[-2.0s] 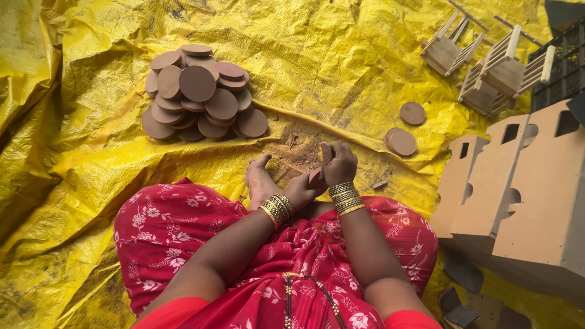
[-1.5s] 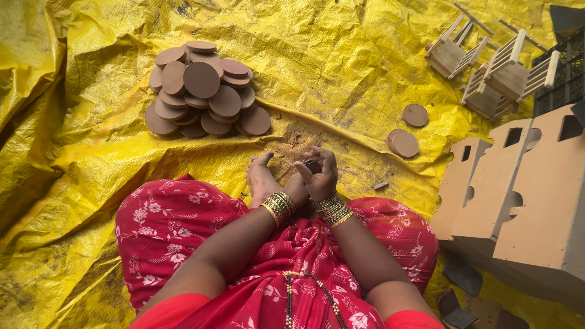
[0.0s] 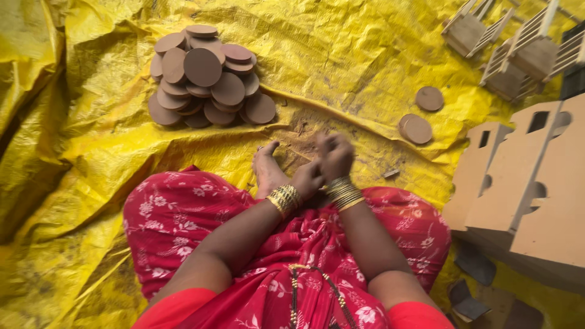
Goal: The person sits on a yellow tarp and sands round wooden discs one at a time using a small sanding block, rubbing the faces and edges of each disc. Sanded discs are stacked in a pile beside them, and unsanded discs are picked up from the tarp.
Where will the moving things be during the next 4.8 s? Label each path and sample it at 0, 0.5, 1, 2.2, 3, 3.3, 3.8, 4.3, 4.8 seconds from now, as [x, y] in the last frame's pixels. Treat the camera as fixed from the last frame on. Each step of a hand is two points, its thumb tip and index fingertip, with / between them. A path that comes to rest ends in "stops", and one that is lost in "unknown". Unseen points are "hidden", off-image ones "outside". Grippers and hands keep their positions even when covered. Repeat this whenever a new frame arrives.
dark folded sandpaper: hidden hidden [337, 161] hidden hidden [337, 156] [333, 154] [328, 152] [331, 149]
right hand: [326, 135]/[331, 144] [345, 130]/[345, 143] [349, 133]/[343, 140] [336, 134]/[331, 146] [349, 131]/[342, 141] [349, 130]/[342, 142] [341, 132]/[337, 143] [344, 131]/[343, 140] [339, 132]/[337, 142]

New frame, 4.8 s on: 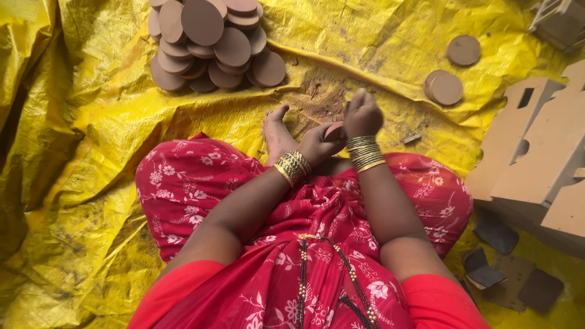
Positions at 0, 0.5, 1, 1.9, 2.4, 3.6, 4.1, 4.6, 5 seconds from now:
reddish-brown wooden disc: [335, 132] [335, 131] [333, 120] [333, 125] [337, 126] [334, 129] [337, 129] stops
left hand: [343, 143]/[342, 128] [339, 142]/[342, 125] [335, 129]/[337, 111] [344, 142]/[347, 128] stops
right hand: [356, 91]/[354, 102] [362, 89]/[358, 101] [363, 88]/[353, 104] [349, 91]/[349, 101] [364, 86]/[360, 100] [353, 92]/[353, 105] [360, 89]/[359, 99] [369, 85]/[365, 98] [368, 85]/[364, 96]

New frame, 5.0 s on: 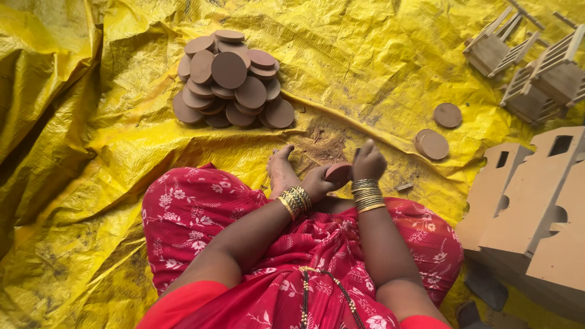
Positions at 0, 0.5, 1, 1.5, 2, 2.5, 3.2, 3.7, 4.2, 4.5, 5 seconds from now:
reddish-brown wooden disc: [338, 173] [339, 177] [338, 179] [337, 179] [337, 178] [324, 169] [348, 174] [341, 167] [340, 172] stops
dark folded sandpaper: [356, 158] [357, 163] [358, 161] [352, 160] [344, 161] [334, 162] [358, 166] hidden hidden hidden hidden
left hand: [342, 185]/[344, 172] [340, 187]/[342, 172] [340, 189]/[341, 174] [339, 187]/[343, 172] [337, 193]/[344, 169] [334, 177]/[332, 160] [343, 181]/[349, 163] [343, 176]/[347, 161] [340, 180]/[343, 167] [341, 178]/[343, 173] [340, 180]/[344, 167]
right hand: [365, 139]/[362, 148] [371, 140]/[366, 152] [366, 144]/[363, 151] [363, 144]/[358, 154] [357, 146]/[354, 157] [333, 174]/[332, 154] [358, 175]/[355, 159] [340, 184]/[328, 169] [344, 173]/[338, 159] [338, 181]/[333, 164] [350, 175]/[341, 160]

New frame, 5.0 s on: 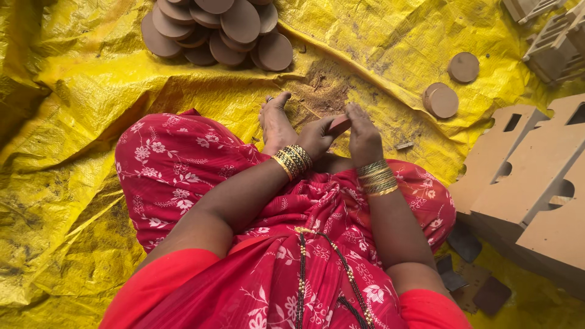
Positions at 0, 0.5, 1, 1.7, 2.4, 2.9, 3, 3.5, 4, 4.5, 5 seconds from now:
reddish-brown wooden disc: [339, 125] [339, 125] [339, 126] [336, 122] [333, 122] [335, 121] [328, 123] [338, 118] [285, 64] outside outside
left hand: [338, 131]/[342, 118] [336, 133]/[339, 121] [336, 132]/[342, 117] [332, 129]/[335, 114] [330, 127]/[335, 112] [333, 128]/[337, 112] [334, 127]/[337, 111] [333, 126]/[338, 110] [289, 70]/[285, 55] [258, 11]/outside outside
right hand: [350, 128]/[342, 110] [345, 130]/[336, 114] [353, 127]/[348, 108] [346, 125]/[345, 107] [343, 126]/[340, 107] [345, 123]/[343, 106] [344, 126]/[340, 106] [352, 122]/[350, 103] [355, 118]/[354, 102] [359, 119]/[360, 103] [360, 125]/[360, 111]

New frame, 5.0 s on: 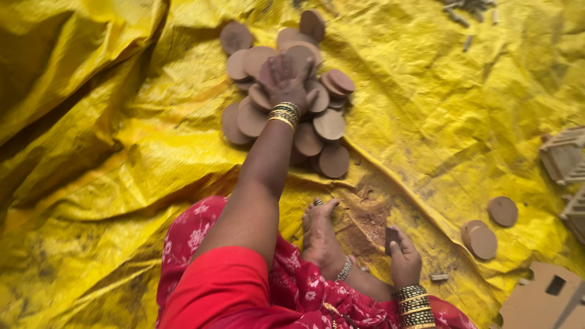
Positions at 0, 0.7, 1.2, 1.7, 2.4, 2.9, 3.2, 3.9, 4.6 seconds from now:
dark folded sandpaper: [392, 239] [412, 230] [449, 241] [472, 264] [406, 236] [392, 237] [395, 225] [409, 227] [411, 233]
tan wooden disc: [483, 242] [483, 242] [483, 242] [483, 242] [469, 234] [457, 228] [387, 230] [402, 237] [396, 218]
left hand: [319, 93]/[311, 58] [355, 213]/[356, 184] [341, 226]/[344, 212] [399, 241]/[380, 226] [451, 260]/[484, 236] [438, 246]/[469, 210] [385, 250]/[395, 203] [393, 250]/[407, 216] [398, 230]/[393, 189]
right hand: [393, 243]/[395, 227] [415, 231]/[428, 218] [455, 244]/[471, 233] [472, 272]/[485, 264] [418, 229]/[411, 222] [404, 227]/[399, 221] [396, 222]/[383, 221] [417, 228]/[403, 226] [424, 230]/[411, 227]

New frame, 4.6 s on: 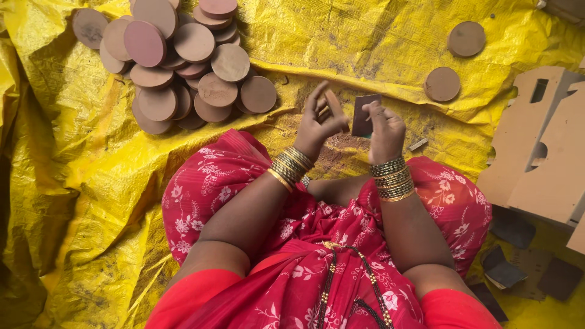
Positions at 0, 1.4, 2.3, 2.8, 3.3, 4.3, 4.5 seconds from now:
dark folded sandpaper: [366, 115] [367, 118] [354, 122] [375, 116] [347, 113] [347, 132] [347, 136]
tan wooden disc: [335, 111] [346, 130] [342, 132] [349, 129] [341, 124] [358, 138] [356, 139]
left hand: [346, 121]/[327, 82] [355, 141]/[353, 120] [350, 145]/[348, 130] [352, 141]/[351, 119] [353, 135]/[351, 115] [359, 150]/[361, 137] [359, 151]/[357, 141]
right hand: [375, 105]/[364, 109] [362, 104]/[373, 95] [360, 106]/[363, 103] [374, 102]/[377, 102] [352, 115]/[347, 102] [374, 98]/[366, 116] [366, 103]/[363, 105]

